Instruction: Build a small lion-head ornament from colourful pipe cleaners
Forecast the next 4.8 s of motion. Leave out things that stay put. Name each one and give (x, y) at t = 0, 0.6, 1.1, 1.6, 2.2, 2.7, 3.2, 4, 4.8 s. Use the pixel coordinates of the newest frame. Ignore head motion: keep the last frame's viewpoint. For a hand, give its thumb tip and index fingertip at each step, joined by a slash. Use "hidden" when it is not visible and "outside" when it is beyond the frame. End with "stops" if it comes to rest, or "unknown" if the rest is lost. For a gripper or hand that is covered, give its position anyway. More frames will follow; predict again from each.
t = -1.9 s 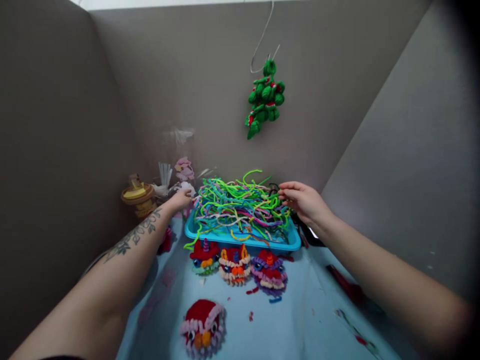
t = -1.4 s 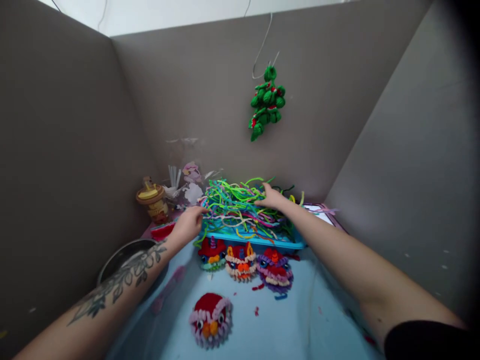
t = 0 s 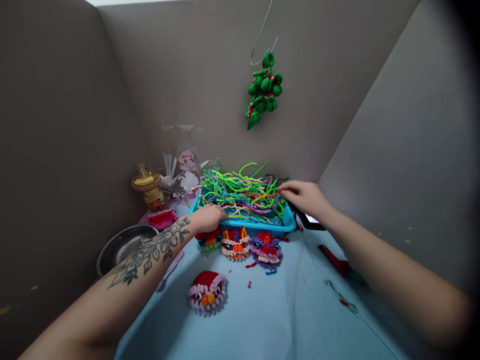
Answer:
orange pipe cleaner: (234, 217) (223, 290) (211, 325) (209, 312) (218, 299) (251, 228) stops
tangled bunch of colourful pipe cleaners: (241, 193) (241, 193) (241, 193) (241, 193) (241, 193) (241, 193) (236, 196) (236, 200) (238, 202)
left hand: (218, 222)/(228, 225) (217, 290)/(224, 252) (185, 329)/(188, 328) (183, 319)/(184, 322) (186, 303)/(186, 300) (199, 243)/(201, 241) (211, 221)/(211, 224) (204, 203)/(204, 206) (220, 217)/(215, 225)
right hand: (282, 193)/(276, 193) (256, 265)/(246, 264) (239, 320)/(227, 322) (235, 303)/(228, 302) (244, 292)/(237, 294) (262, 201)/(258, 196) (249, 201)/(249, 182) (244, 222)/(239, 210) (251, 189)/(245, 190)

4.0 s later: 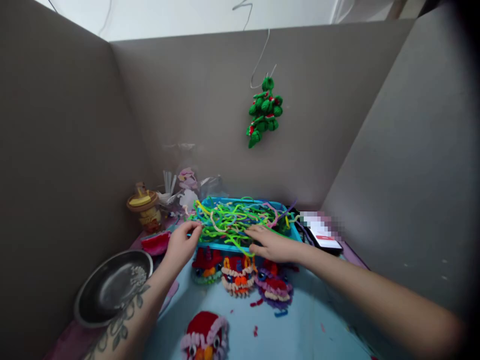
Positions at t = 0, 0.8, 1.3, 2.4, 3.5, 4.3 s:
pale pink pipe cleaner: hidden hidden hidden hidden (262, 181) (291, 192)
left hand: (203, 227)/(203, 230) (221, 242)/(215, 251) (220, 241)/(216, 250) (218, 244)/(214, 252) (218, 243)/(214, 252) (213, 236)/(216, 237)
right hand: (248, 248)/(242, 234) (254, 211)/(248, 211) (238, 238)/(235, 237) (248, 215)/(245, 217) (261, 187)/(264, 190) (299, 188)/(299, 189)

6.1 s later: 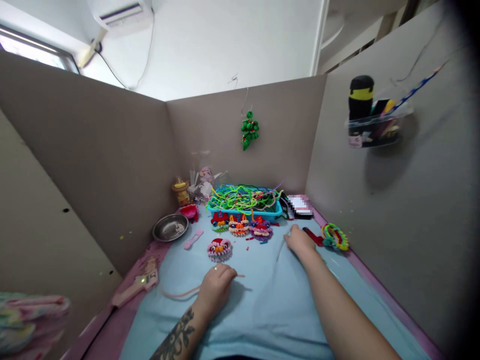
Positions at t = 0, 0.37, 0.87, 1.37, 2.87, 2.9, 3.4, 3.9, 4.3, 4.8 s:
cream pipe cleaner: hidden hidden hidden hidden hidden hidden hidden (239, 162) (236, 149) (233, 149)
thin translucent stick: (281, 249) (281, 249) (286, 221) hidden (260, 217) (261, 217) (265, 215) stops
left hand: (231, 276)/(237, 278) (234, 281)/(240, 282) (233, 276)/(238, 277) (226, 227)/(237, 222) (244, 202)/(245, 200) (244, 202)/(245, 200) (241, 199)/(240, 200) (236, 163)/(236, 164) (232, 147)/(233, 148) (227, 156)/(228, 159)
right hand: (286, 235)/(291, 232) (283, 236)/(286, 229) (285, 227)/(289, 218) unknown

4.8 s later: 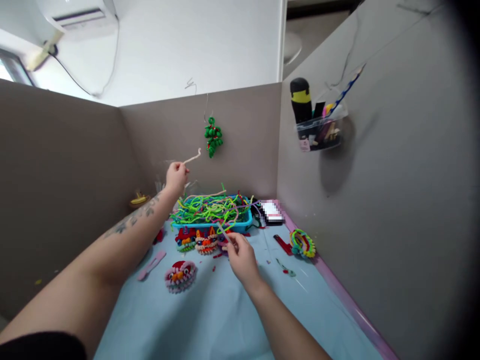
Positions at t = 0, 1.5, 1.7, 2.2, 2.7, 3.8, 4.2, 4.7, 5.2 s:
cream pipe cleaner: (189, 160) (146, 274) (162, 293) (127, 336) (145, 321) (141, 326) (142, 326) (143, 329) (135, 333)
thin translucent stick: (225, 234) (201, 231) (203, 261) (198, 282) (193, 292) (187, 292) (185, 291) (186, 291) (180, 294)
left hand: (184, 168)/(184, 171) (148, 276)/(148, 286) (160, 289)/(161, 297) (183, 306)/(187, 293) (195, 298)/(198, 295) (190, 296)/(193, 291) (191, 297)/(195, 294) (191, 294)/(197, 294) (186, 295)/(190, 296)
right hand: (229, 244)/(225, 239) (192, 236)/(191, 226) (192, 269)/(189, 263) (200, 282)/(197, 286) (195, 295)/(192, 297) (194, 294)/(191, 292) (193, 292)/(188, 291) (195, 292)/(188, 293) (193, 299)/(181, 301)

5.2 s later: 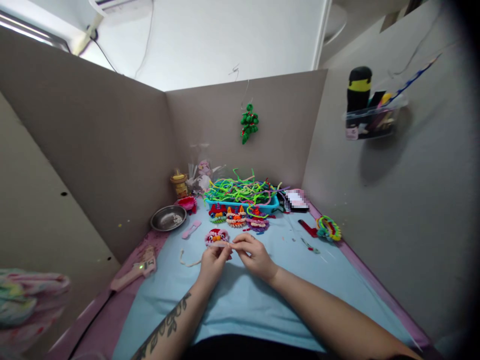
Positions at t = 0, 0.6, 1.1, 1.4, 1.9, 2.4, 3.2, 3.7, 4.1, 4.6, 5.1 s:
left hand: (231, 247)/(232, 249) (228, 245)/(229, 249) (230, 244)/(231, 252) (222, 240)/(225, 246) (224, 240)/(226, 245) (224, 240)/(226, 245) (225, 240)/(226, 246) (225, 240)/(227, 246) (225, 240)/(227, 248) (223, 239)/(222, 247) (228, 246)/(227, 255)
right hand: (238, 249)/(229, 248) (236, 250)/(229, 244) (239, 247)/(229, 242) (236, 250)/(232, 249) (234, 248)/(229, 248) (235, 247)/(232, 249) (234, 248)/(230, 250) (235, 248)/(232, 250) (236, 248)/(232, 250) (254, 224)/(255, 229) (238, 246)/(232, 242)

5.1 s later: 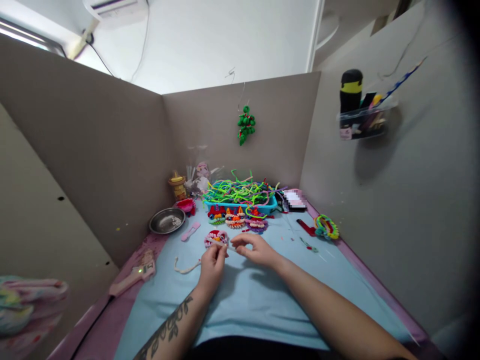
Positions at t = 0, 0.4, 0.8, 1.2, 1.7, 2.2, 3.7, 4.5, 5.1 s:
right hand: (237, 247)/(231, 243) (235, 251)/(233, 247) (235, 250)/(230, 249) (235, 248)/(233, 251) stops

